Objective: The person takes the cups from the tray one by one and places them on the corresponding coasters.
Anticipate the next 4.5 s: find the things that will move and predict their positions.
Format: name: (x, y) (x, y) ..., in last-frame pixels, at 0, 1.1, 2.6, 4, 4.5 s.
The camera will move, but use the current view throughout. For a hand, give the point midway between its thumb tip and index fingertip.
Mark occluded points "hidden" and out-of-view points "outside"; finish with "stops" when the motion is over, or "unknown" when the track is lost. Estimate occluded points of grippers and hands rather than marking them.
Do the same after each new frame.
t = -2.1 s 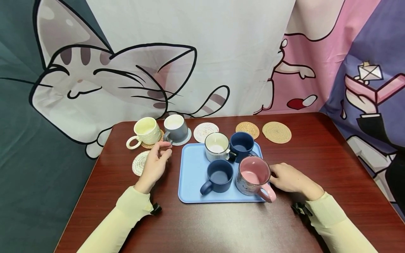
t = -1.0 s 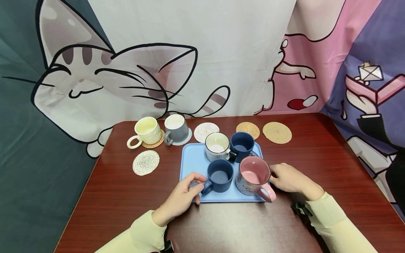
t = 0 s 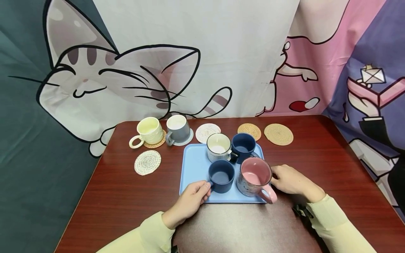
dark blue mug: (221, 176) (221, 177) (221, 177) (206, 172) (189, 162)
left hand: (210, 192) (205, 191) (205, 190) (190, 185) (174, 176)

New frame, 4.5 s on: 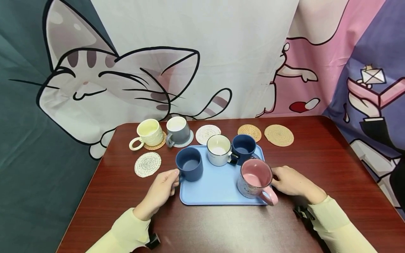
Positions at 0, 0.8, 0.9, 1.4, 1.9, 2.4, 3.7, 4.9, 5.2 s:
dark blue mug: (189, 164) (160, 156) (157, 156) (146, 154) (143, 155) (141, 157) stops
left hand: (174, 178) (147, 171) (145, 170) (134, 168) (132, 168) (130, 171) (130, 168) (129, 161) (155, 163)

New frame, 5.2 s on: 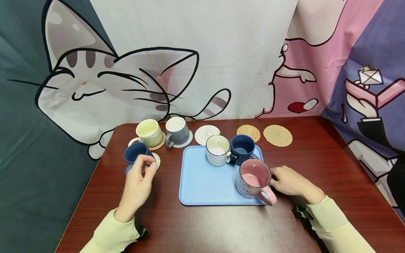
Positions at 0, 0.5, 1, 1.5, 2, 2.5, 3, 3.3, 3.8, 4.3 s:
left hand: (154, 163) (197, 170) (228, 171) (235, 169) (236, 170) (239, 168) (237, 170) (231, 174) (224, 171) (229, 165)

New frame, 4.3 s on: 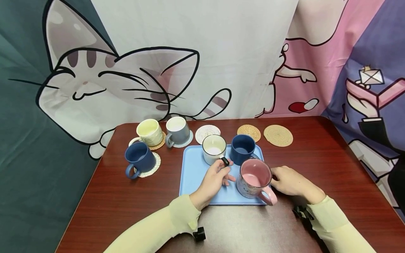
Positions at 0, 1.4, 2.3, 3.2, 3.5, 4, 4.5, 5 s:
white mug with black rim and handle: (215, 149) (210, 153) (211, 151) (209, 131) (208, 127) stops
left hand: (230, 165) (200, 167) (198, 162) (198, 143) (197, 139) (197, 138) (199, 136) (192, 143)

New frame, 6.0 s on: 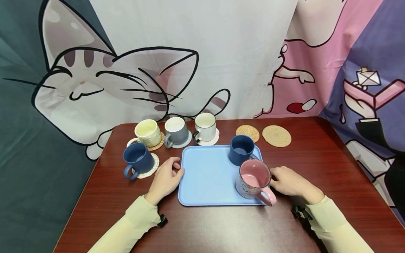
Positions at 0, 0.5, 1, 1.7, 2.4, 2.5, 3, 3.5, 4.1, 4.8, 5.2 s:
pink patterned mug: (254, 179) (254, 179) (254, 179) (254, 180) (254, 179) (253, 179) (254, 180) (256, 182) (275, 175) (282, 158) (278, 147)
right hand: (266, 181) (269, 182) (276, 188) (270, 202) (269, 202) (270, 202) (271, 201) (274, 202) (300, 199) (309, 176) (302, 160)

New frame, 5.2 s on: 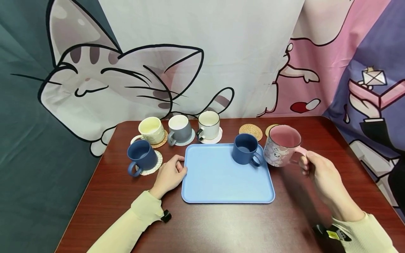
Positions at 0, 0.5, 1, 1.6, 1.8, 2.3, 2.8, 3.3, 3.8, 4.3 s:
pink patterned mug: (282, 145) (273, 128) (262, 121) (255, 120) stops
right hand: (306, 159) (292, 137) (279, 129) (270, 129) (270, 130) (268, 129) (269, 128) (272, 129) (278, 133) (269, 148)

